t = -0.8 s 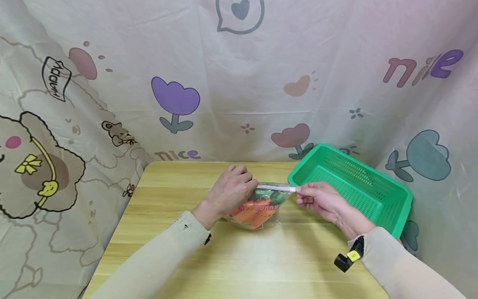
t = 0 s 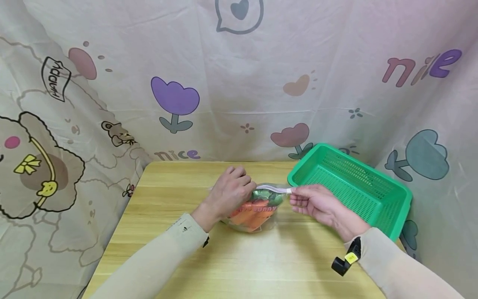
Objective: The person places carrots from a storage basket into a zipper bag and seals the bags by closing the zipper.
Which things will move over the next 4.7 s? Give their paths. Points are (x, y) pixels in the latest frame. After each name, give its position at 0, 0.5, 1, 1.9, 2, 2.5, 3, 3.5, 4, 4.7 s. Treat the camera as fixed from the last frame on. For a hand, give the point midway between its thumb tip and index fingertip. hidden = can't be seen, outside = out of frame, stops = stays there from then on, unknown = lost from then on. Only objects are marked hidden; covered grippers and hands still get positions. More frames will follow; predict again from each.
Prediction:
clear zipper bag of carrots: (252, 208) (251, 209) (253, 210) (248, 200) (247, 200) (247, 200) (246, 198) (245, 196) (250, 195) (251, 196)
left hand: (247, 189) (246, 188) (248, 184) (285, 188) (288, 188) (287, 187) (280, 183) (279, 180) (276, 182) (275, 186)
right hand: (289, 194) (287, 195) (289, 195) (291, 189) (290, 189) (292, 189) (290, 185) (288, 180) (292, 181) (291, 190)

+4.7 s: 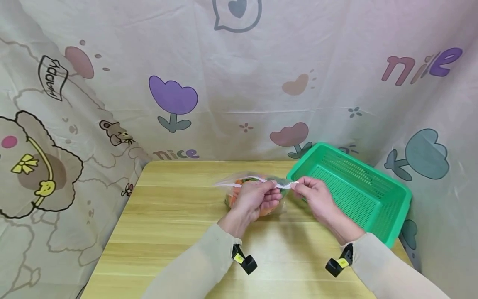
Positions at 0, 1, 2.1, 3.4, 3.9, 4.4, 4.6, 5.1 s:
clear zipper bag of carrots: (249, 196) (247, 196) (254, 198) (261, 199) (254, 199) (241, 211) (240, 217) (239, 210)
left hand: (273, 186) (268, 188) (261, 184) (222, 178) (214, 178) (197, 188) (196, 189) (201, 177)
right hand: (289, 190) (283, 184) (291, 185) (303, 179) (296, 181) (285, 193) (282, 193) (277, 180)

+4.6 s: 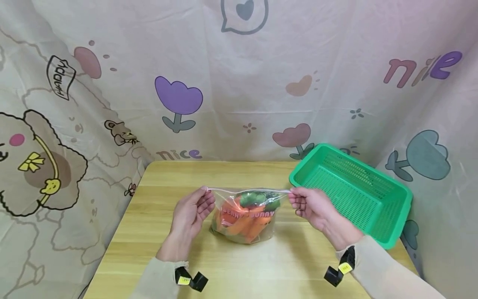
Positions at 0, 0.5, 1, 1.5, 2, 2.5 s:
clear zipper bag of carrots: (245, 216) (244, 209) (241, 205) (240, 204) (238, 203) (237, 193)
left hand: (201, 188) (205, 177) (203, 173) (202, 172) (200, 171) (212, 176)
right hand: (287, 192) (281, 180) (274, 174) (271, 173) (267, 173) (262, 176)

